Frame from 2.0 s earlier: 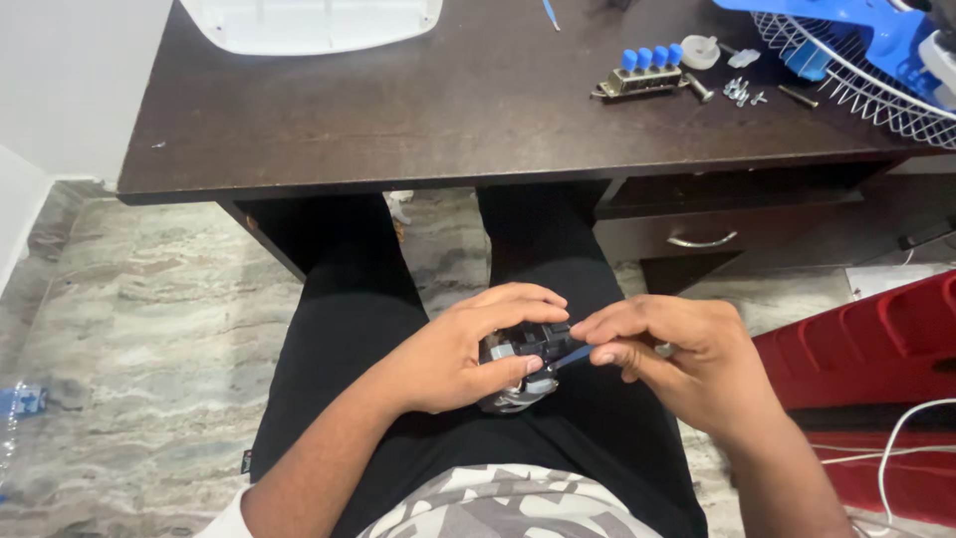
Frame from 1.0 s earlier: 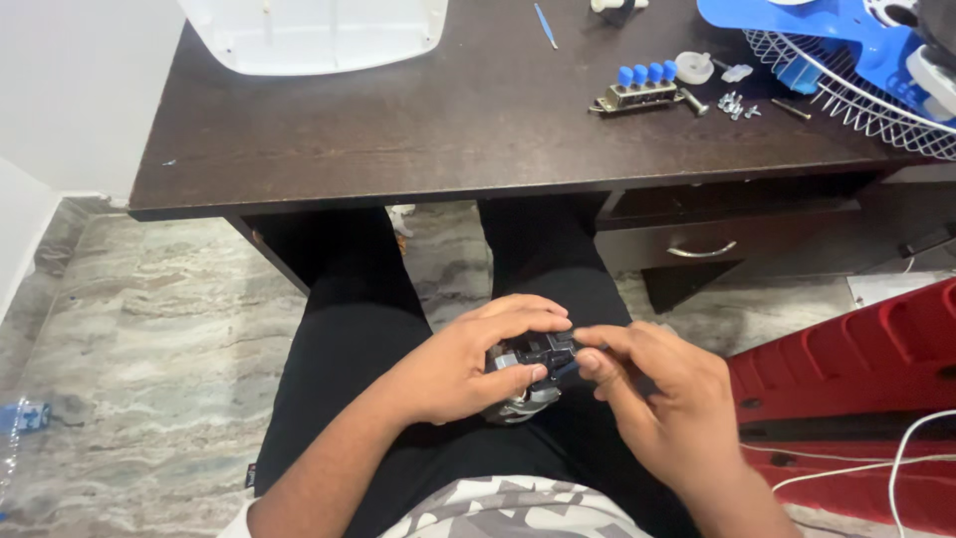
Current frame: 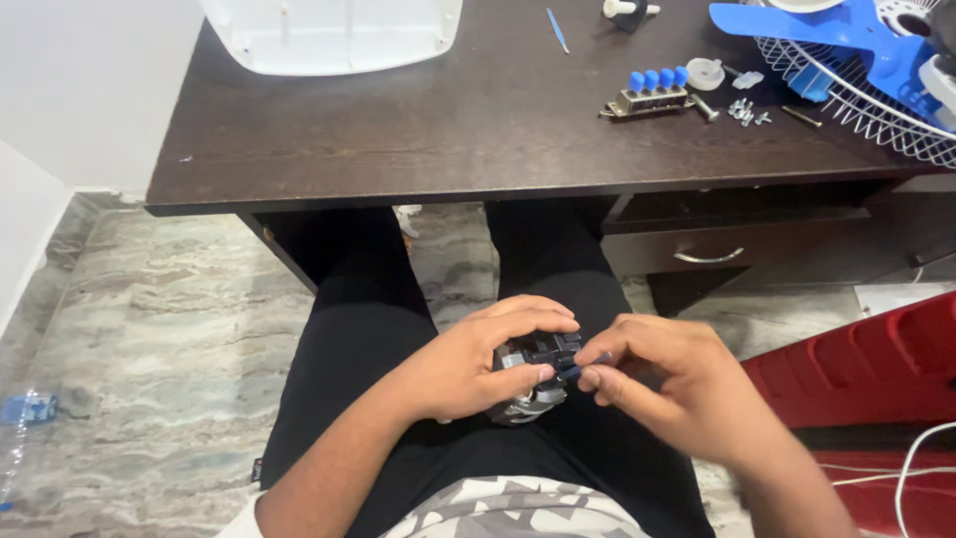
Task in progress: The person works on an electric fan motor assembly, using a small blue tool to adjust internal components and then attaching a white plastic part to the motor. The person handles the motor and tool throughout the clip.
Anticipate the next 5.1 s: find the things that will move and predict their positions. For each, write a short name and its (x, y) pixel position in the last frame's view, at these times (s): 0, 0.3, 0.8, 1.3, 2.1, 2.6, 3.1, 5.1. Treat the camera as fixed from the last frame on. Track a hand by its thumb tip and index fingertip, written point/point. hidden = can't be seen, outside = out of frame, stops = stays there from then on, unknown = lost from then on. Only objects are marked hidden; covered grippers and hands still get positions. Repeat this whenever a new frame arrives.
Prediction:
small blue tool with silver tip: (583, 366) (587, 378) (585, 373) (577, 375) (595, 359) (599, 360) (597, 365) (542, 150)
right hand: (591, 376)/(585, 364) (592, 390)/(595, 380) (587, 384)/(589, 374) (585, 379)/(592, 370) (588, 353)/(592, 365) (592, 370)/(589, 364) (583, 378)/(584, 363) (567, 162)/(572, 122)

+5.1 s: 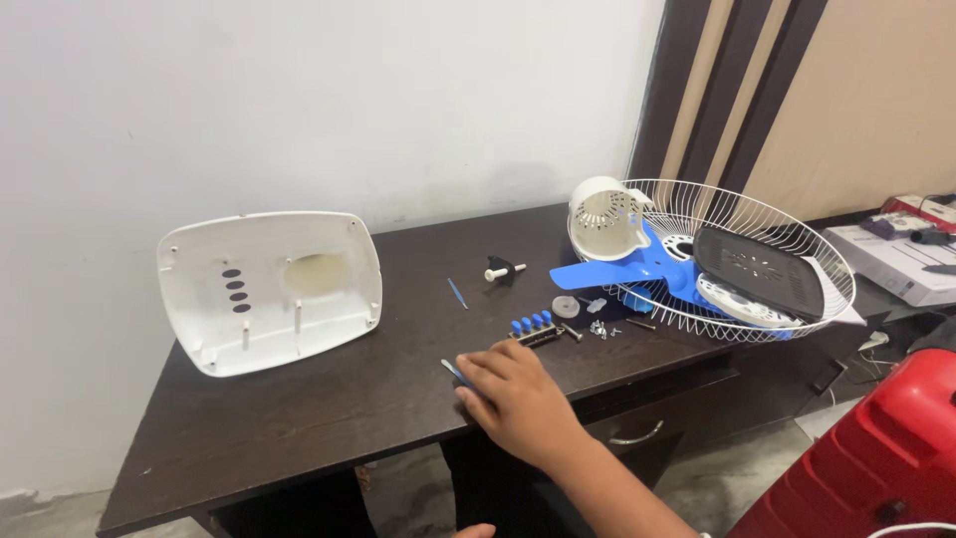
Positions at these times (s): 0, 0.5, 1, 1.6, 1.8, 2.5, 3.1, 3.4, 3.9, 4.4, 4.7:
right hand: (467, 391)/(466, 365) (618, 330)/(612, 328) (618, 337)/(606, 335) (621, 330)/(622, 319) (629, 324)/(633, 315) outside outside outside outside outside outside

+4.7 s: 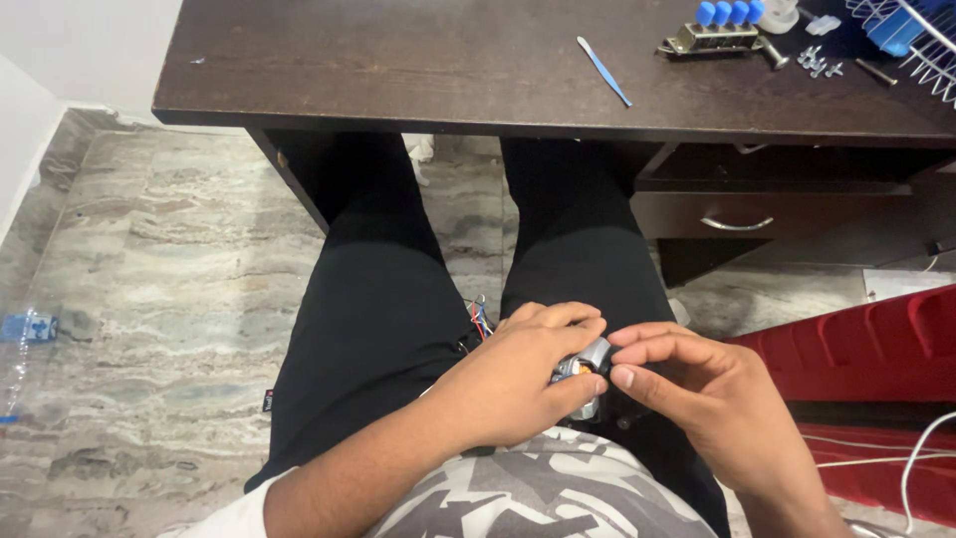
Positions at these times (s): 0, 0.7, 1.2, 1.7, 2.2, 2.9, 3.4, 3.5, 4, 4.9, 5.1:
fan motor with black gearbox: (580, 380) (589, 383) (586, 384) (586, 380) (588, 376) (605, 381) stops
small silver screw: hidden (623, 377) (618, 381) (613, 375) (625, 380) (641, 387) (642, 392) (642, 392) (636, 395) stops
left hand: (595, 390)/(596, 328) (603, 399)/(609, 338) (601, 400)/(610, 340) (600, 397)/(605, 333) (600, 393)/(598, 318) (629, 410)/(626, 316) (628, 414)/(626, 322) (627, 412)/(629, 325) (622, 412)/(626, 357) stops
right hand: (625, 377)/(618, 370) (633, 390)/(628, 375) (631, 388)/(619, 381) (626, 381)/(619, 372) (621, 382)/(634, 364) (654, 391)/(657, 377) (655, 404)/(652, 387) (655, 405)/(651, 388) (654, 406)/(651, 389) (649, 403)/(647, 382) (651, 400)/(648, 380)

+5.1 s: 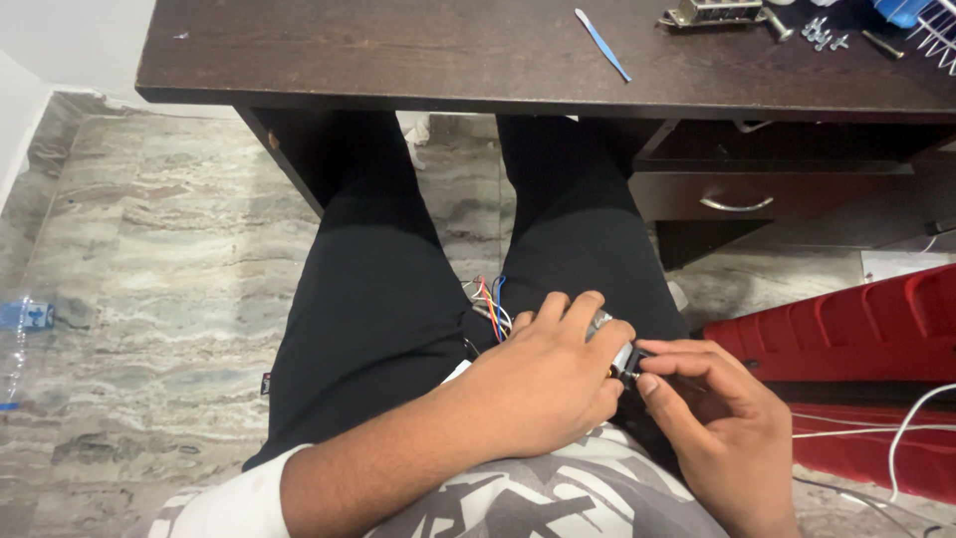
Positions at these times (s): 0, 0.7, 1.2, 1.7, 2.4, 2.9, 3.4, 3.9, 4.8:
fan motor with black gearbox: (600, 366) (596, 361) (605, 367) (602, 360) (594, 344) (585, 337) (576, 330) (565, 321) (575, 317)
small silver screw: (632, 375) (624, 361) (615, 356) (628, 352) hidden hidden hidden hidden hidden
left hand: (613, 397)/(618, 343) (619, 388)/(631, 325) (609, 378)/(619, 323) (612, 368)/(619, 311) (594, 365)/(603, 316) unknown
right hand: (649, 384)/(647, 364) (642, 369)/(640, 355) (660, 359)/(647, 334) (640, 370)/(649, 353) (626, 344)/(635, 332) (599, 297)/(607, 267) (588, 330)/(598, 282) (586, 341)/(594, 275) (608, 153)/(627, 83)

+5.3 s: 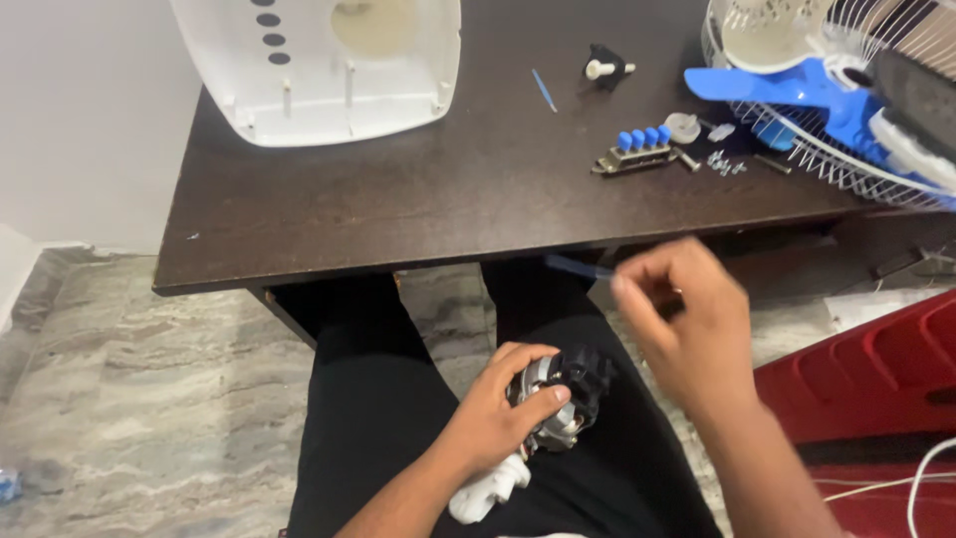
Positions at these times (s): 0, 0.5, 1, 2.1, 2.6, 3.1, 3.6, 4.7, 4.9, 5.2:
fan motor with black gearbox: (551, 400) (553, 422) (549, 414) (549, 411) (551, 409) (550, 410) (552, 409) (555, 405) (564, 405) (582, 404)
small blue tool with silver tip: (583, 269) (609, 399) (607, 397) (591, 408) (595, 407) (597, 410) (597, 416) (597, 409) (604, 409) (641, 407)
small silver screw: hidden (564, 404) (556, 398) (553, 391) (555, 393) (555, 394) (555, 394) (558, 386) (571, 393) (606, 397)
left hand: (563, 395)/(560, 364) (566, 427)/(566, 386) (561, 423)/(563, 374) (560, 414)/(557, 366) (562, 418)/(564, 366) (562, 419)/(565, 368) (563, 416)/(564, 366) (567, 418)/(565, 358) (579, 422)/(577, 362) (614, 423)/(616, 364)
right hand: (619, 290)/(628, 287) (628, 402)/(646, 396) (615, 400)/(647, 380) (605, 401)/(605, 385) (621, 405)/(614, 389) (617, 402)/(615, 371) (613, 407)/(617, 370) (619, 408)/(618, 383) (635, 407)/(632, 385) (664, 396)/(669, 387)

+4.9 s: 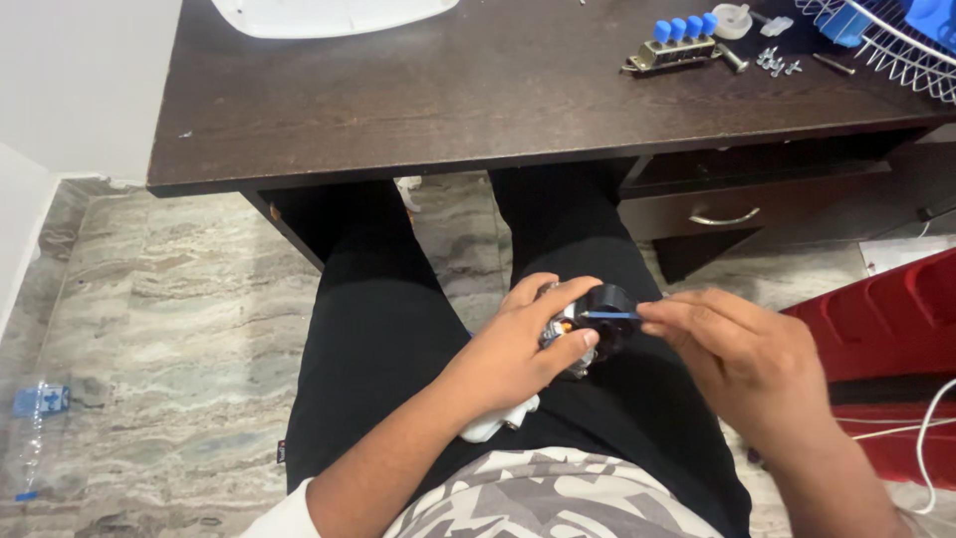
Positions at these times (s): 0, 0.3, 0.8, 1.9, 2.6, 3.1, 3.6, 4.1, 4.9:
fan motor with black gearbox: (574, 327) (594, 328) (601, 330) (602, 329) (601, 329) (602, 327) (605, 325) (611, 329) (633, 330)
small blue tool with silver tip: (617, 315) (658, 323) (675, 328) (681, 329) (672, 329) (686, 338) (686, 336) (670, 337) (699, 340)
small silver screw: (583, 315) (620, 321) (638, 322) (636, 320) (637, 324) (636, 325) (638, 321) (641, 327) hidden
left hand: (589, 343)/(591, 286) (626, 347)/(633, 288) (640, 345)/(641, 291) (639, 345)/(633, 297) (634, 344)/(637, 292) (629, 345)/(636, 294) (630, 342)/(637, 291) (636, 347)/(642, 291) (642, 360)/(634, 290)
right hand: (651, 328)/(649, 305) (684, 322)/(690, 315) (688, 343)/(689, 330) (679, 336)/(693, 315) (680, 339)/(682, 327) (682, 345)/(688, 333) (684, 344)/(685, 331) (685, 346)/(680, 345) (710, 376)/(680, 344)

